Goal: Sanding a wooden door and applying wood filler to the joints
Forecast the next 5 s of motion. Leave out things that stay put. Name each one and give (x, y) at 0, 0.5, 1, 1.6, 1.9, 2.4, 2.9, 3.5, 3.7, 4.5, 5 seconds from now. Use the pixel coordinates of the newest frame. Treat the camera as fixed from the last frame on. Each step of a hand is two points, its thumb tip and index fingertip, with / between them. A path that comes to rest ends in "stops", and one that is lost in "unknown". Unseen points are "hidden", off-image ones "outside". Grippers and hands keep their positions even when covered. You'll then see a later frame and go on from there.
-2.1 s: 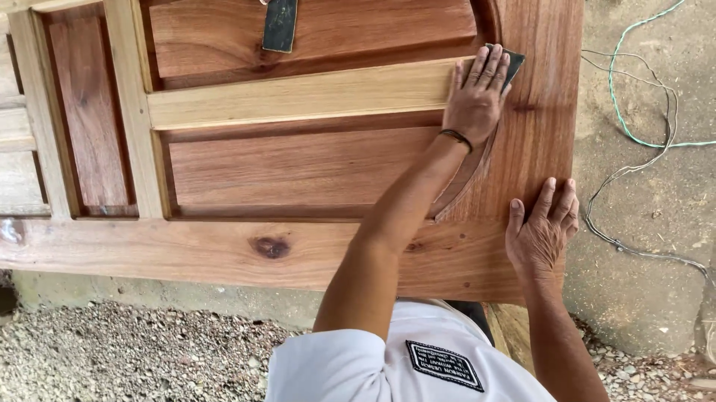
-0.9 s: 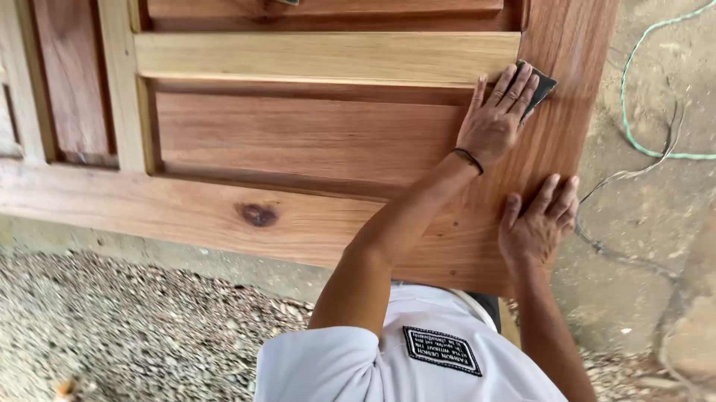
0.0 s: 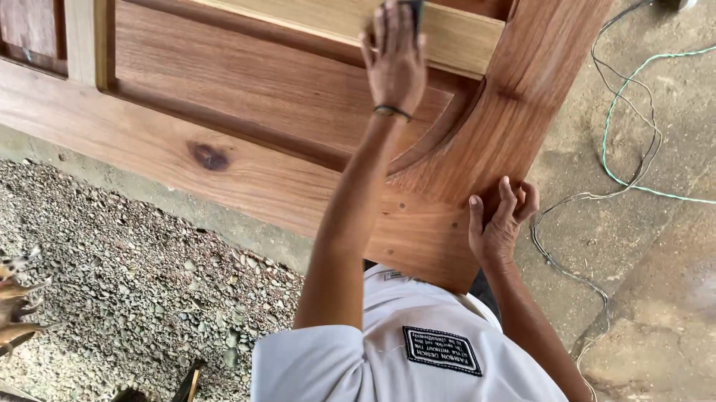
dark sandpaper pad: (407, 16) (449, 183) (502, 147) (554, 46) outside outside outside outside outside hidden hidden
left hand: (428, 39)/(412, 8) (458, 196)/(461, 171) (508, 156)/(511, 128) (549, 58)/(563, 24) (556, 2)/outside outside outside outside outside unknown
right hand: (476, 199)/(502, 182) (550, 201)/(558, 179) (616, 182)/(617, 170) (650, 149)/(645, 144) (660, 104)/(656, 105) (672, 68)/(668, 70) outside outside outside unknown

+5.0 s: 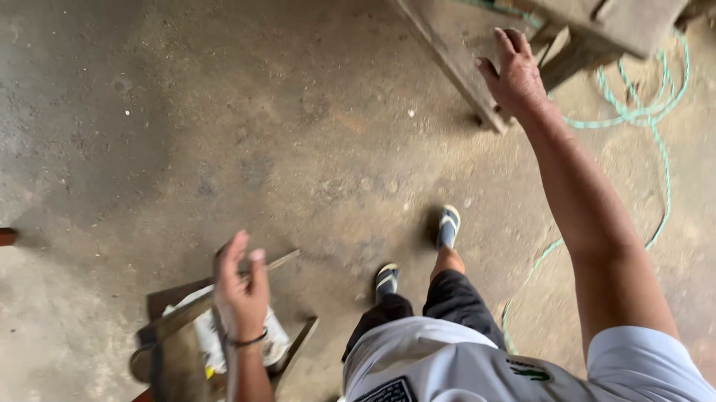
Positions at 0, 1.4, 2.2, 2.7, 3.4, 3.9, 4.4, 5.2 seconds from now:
square wooden board with pink filler: hidden (427, 169) outside outside outside outside outside outside
chisel with dark blue handle: hidden (395, 167) outside outside outside outside outside outside
left hand: (258, 252)/(240, 235) (432, 193)/(419, 182) outside outside outside outside outside outside
right hand: (478, 59)/(496, 28) (407, 168)/(397, 162) outside outside outside outside outside outside

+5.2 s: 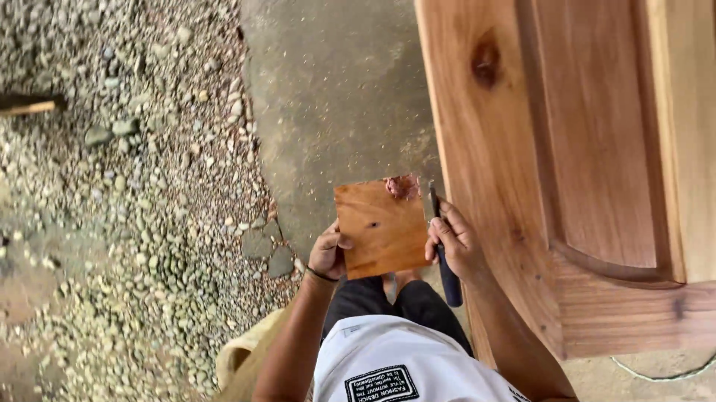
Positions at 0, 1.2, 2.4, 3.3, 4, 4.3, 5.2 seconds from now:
square wooden board with pink filler: (383, 227) outside outside outside outside outside outside
chisel with dark blue handle: (443, 246) outside outside outside outside outside outside
left hand: (349, 246)/(361, 210) outside outside outside outside outside outside
right hand: (436, 219)/(434, 195) outside outside outside outside outside outside

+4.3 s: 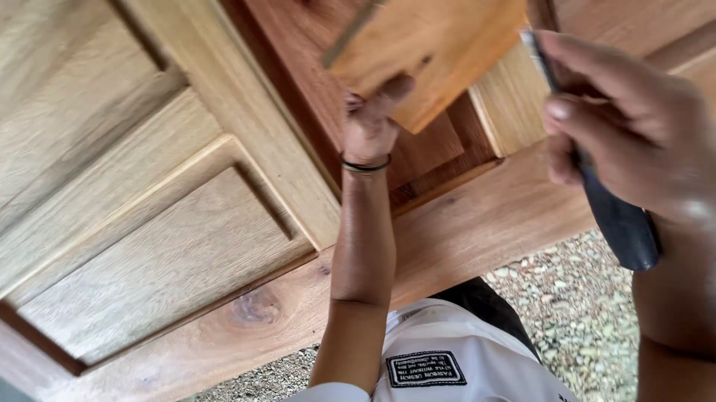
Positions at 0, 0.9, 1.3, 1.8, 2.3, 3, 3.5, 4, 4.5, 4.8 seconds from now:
square wooden board with pink filler: (431, 45) (376, 43) (376, 48) (375, 57) stops
chisel with dark blue handle: (584, 156) (571, 199) (564, 192) (556, 205) (547, 238) (573, 227) (560, 204) (583, 238) (551, 233) (543, 239)
left hand: (410, 85)/(384, 48) (360, 57)/(340, 27) (363, 61)/(347, 30) (363, 64)/(346, 34) (365, 68)/(344, 35) (365, 66)/(350, 39) stops
right hand: (553, 115)/(543, 42) (552, 181)/(540, 150) (548, 181)/(539, 151) (537, 189)/(532, 155) (526, 191)/(523, 162) (542, 187)/(534, 158) (542, 185)/(533, 155) (542, 187)/(531, 161) (525, 182)/(519, 157) (519, 188)/(514, 167)

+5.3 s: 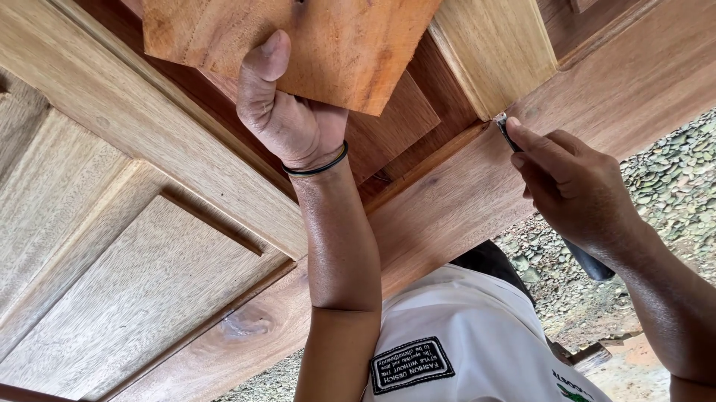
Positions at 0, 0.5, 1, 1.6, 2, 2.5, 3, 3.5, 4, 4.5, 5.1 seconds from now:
square wooden board with pink filler: (294, 32) (293, 34) (295, 35) (298, 34) (297, 34) (297, 34) (296, 34) (302, 34) (304, 32) (304, 29) (295, 11)
chisel with dark blue handle: (548, 194) (541, 196) (564, 214) (561, 236) (565, 201) (560, 201) (569, 214) (525, 227) (576, 218) (575, 233) (596, 143)
right hand: (520, 163)/(508, 124) (512, 160)/(506, 124) (520, 157)/(508, 121) (505, 176)/(492, 146) (527, 159)/(514, 120) (524, 162)/(510, 126) (523, 152)/(510, 118) (496, 160)/(498, 154) (532, 143)/(526, 113) (517, 167)/(504, 137) (574, 131)/(567, 93)

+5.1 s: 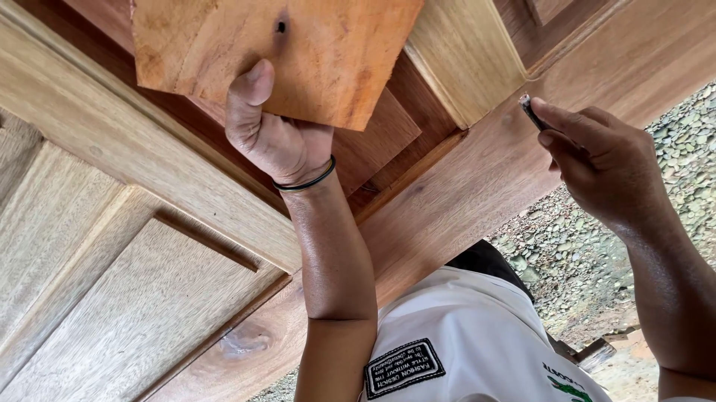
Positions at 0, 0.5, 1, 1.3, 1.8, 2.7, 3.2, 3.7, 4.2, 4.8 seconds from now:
dark rectangular sandpaper pad: hidden hidden hidden hidden hidden hidden hidden outside outside (425, 141)
square wooden board with pink filler: (277, 44) (272, 37) (370, 12) (422, 2) outside outside stops
chisel with dark blue handle: (571, 147) (548, 159) (555, 70) outside outside outside stops
left hand: (264, 71)/(225, 31) (263, 67)/(233, 35) (356, 62)/(339, 26) (445, 80)/(432, 32) outside (194, 185)/(167, 171) (176, 189)/(147, 179) (589, 140)/(572, 95) (380, 236)/(323, 233) (325, 265)/(274, 282)
right hand: (545, 139)/(535, 106) (532, 143)/(525, 111) (539, 72)/(524, 47) (484, 24)/outside outside unknown

